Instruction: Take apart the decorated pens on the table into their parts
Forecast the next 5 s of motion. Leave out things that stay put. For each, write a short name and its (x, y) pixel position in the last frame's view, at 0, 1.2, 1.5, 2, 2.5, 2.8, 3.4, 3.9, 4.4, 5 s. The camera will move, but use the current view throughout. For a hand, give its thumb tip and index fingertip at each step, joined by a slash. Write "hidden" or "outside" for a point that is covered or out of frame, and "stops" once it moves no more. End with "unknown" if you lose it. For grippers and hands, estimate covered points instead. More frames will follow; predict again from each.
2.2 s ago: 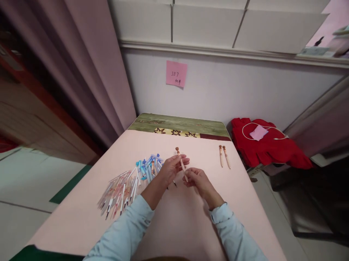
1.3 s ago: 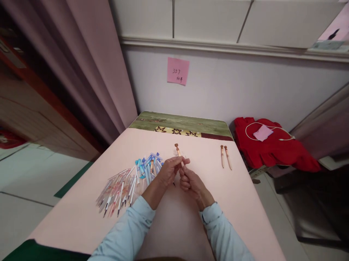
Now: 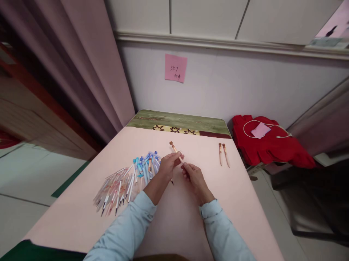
peach pen with brown topper: (177, 154) (172, 149) (173, 152) (162, 154) (148, 155) (146, 157) (162, 159) (177, 169) hidden hidden
peach pen barrel: hidden (204, 161) (200, 161) (190, 160) (190, 164) (190, 164) (185, 159) (186, 161) (178, 166) (168, 173)
white pen refill: hidden (183, 159) (183, 159) (181, 157) (164, 173) (166, 175) (169, 179) stops
left hand: (181, 152)/(181, 155) (176, 155)/(174, 157) (177, 158)/(175, 160) (168, 159)/(165, 160) (154, 160)/(151, 161) (152, 162)/(150, 164) (166, 166)/(163, 166) (177, 174)/(176, 175) (154, 166)/(150, 165) (154, 164)/(154, 165)
right hand: (185, 163)/(182, 169) (198, 160)/(200, 160) (199, 161)/(200, 160) (190, 161)/(189, 163) (171, 174)/(170, 174) (170, 173)/(168, 174) (183, 160)/(181, 159) (184, 156)/(185, 158) (178, 165)/(178, 165) (173, 172)/(174, 174)

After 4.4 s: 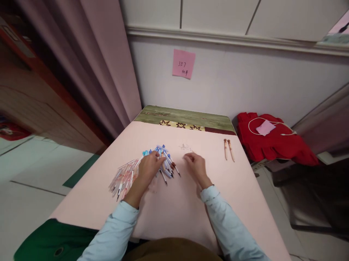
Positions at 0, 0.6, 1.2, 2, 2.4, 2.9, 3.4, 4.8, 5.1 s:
peach pen with brown topper: (225, 149) (225, 149) (224, 145) (182, 155) (183, 156) (184, 153) (188, 154) (184, 141) (180, 141)
peach pen barrel: (187, 158) (177, 164) (178, 164) hidden hidden hidden hidden hidden hidden
left hand: (163, 157)/(160, 157) (164, 156)/(163, 157) (169, 157)/(168, 159) (183, 154)/(188, 154) (183, 155)/(188, 156) (190, 153)/(189, 155) (191, 149)/(190, 152) (190, 146)/(188, 147) (186, 145)/(184, 147)
right hand: (186, 157)/(185, 157) (181, 163)/(181, 166) (224, 150)/(226, 153) (185, 162)/(183, 167) (187, 164)/(186, 168) (190, 160)/(187, 167) (192, 159)/(194, 162) (202, 158)/(200, 156) (203, 157)/(202, 154)

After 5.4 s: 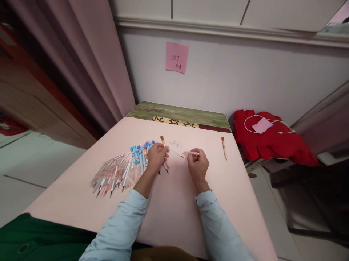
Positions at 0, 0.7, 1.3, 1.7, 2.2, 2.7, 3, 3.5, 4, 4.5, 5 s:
peach pen with brown topper: (163, 143) (170, 140) (148, 149) (165, 149) (160, 158) (143, 154) hidden hidden hidden hidden hidden
peach pen with brown topper: (224, 148) (224, 148) (224, 148) (224, 148) (224, 148) (224, 148) (224, 148) (224, 146) (198, 144) (177, 146) (175, 146)
peach pen barrel: (194, 153) (193, 153) (186, 156) (184, 159) (175, 163) (167, 164) (162, 164) hidden hidden hidden hidden
white pen refill: (177, 152) (177, 152) (174, 152) (175, 156) (165, 163) hidden hidden hidden hidden hidden hidden
left hand: (169, 146)/(166, 147) (172, 144)/(171, 143) (152, 154)/(150, 154) (160, 153)/(163, 154) (159, 158)/(159, 160) (143, 156)/(143, 158) (139, 156)/(141, 160) (138, 155)/(141, 157) (170, 147)/(172, 149) (176, 145)/(181, 145) (178, 146)/(182, 149)
right hand: (192, 155)/(192, 153) (191, 154)/(191, 154) (181, 157)/(183, 159) (182, 162)/(183, 165) (173, 165)/(175, 171) (164, 166)/(167, 173) (154, 165)/(160, 170) (221, 152)/(227, 150) (198, 153)/(199, 157) (178, 151)/(176, 155) (178, 150)/(175, 159)

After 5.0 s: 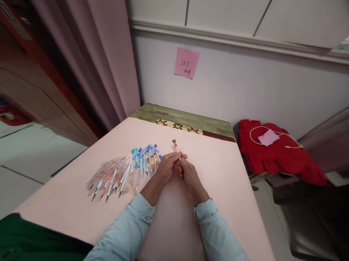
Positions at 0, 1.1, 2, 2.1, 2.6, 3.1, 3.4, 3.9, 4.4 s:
peach pen with brown topper: (178, 152) (177, 150) (177, 154) (179, 155) (178, 151) (173, 145) (174, 144) (177, 147) (187, 155)
peach pen barrel: hidden hidden hidden hidden hidden (186, 158) (186, 158) (187, 158) (199, 157)
left hand: (182, 153)/(185, 157) (181, 156)/(184, 159) (183, 153)/(179, 157) (183, 152)/(180, 156) (181, 150)/(179, 153) (179, 149)/(177, 151) (179, 149)/(180, 148) (179, 152)/(179, 151) (183, 158)/(184, 157)
right hand: (181, 157)/(178, 166) (181, 160)/(181, 167) (180, 161)/(182, 163) (181, 161)/(184, 163) (182, 160)/(185, 162) (188, 160)/(188, 164) (189, 160)/(188, 164) (190, 161)/(190, 163) (191, 157)/(194, 155)

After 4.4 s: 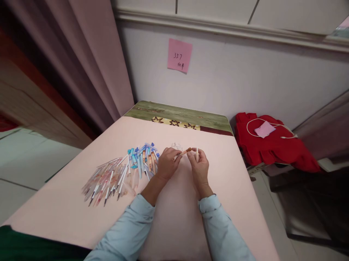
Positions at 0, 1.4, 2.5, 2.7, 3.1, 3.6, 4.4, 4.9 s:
peach pen with brown topper: (185, 152) (181, 155) (161, 147) (167, 149) (163, 149) (158, 150) (148, 148) (144, 154)
peach pen barrel: (197, 154) (191, 156) (182, 157) (183, 156) (178, 158) (184, 157) (176, 163) (171, 167)
left hand: (181, 155)/(182, 154) (184, 157)/(183, 155) (167, 148)/(166, 147) (173, 151)/(173, 153) (173, 148)/(174, 151) (162, 150)/(160, 154) (150, 149)/(149, 148) (150, 160)/(148, 155)
right hand: (189, 154)/(192, 152) (185, 156)/(183, 150) (181, 159)/(177, 161) (185, 158)/(180, 163) (180, 159)/(176, 164) (183, 157)/(182, 158) (174, 165)/(171, 159) (177, 163)/(175, 160)

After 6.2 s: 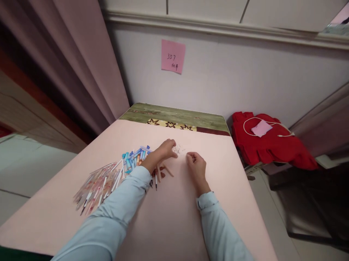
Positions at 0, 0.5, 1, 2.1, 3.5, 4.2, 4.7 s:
left hand: (176, 157)/(176, 147) (175, 156)/(178, 144) (172, 155)/(176, 146) (174, 144)/(175, 146) (167, 151)/(168, 153) (167, 154)/(167, 155) (170, 159)/(168, 155)
right hand: (190, 155)/(188, 154) (186, 151)/(180, 146) (182, 156)/(181, 150) (180, 147)/(180, 149) (188, 152)/(187, 151) (185, 153)/(184, 155) (181, 159)/(182, 161)

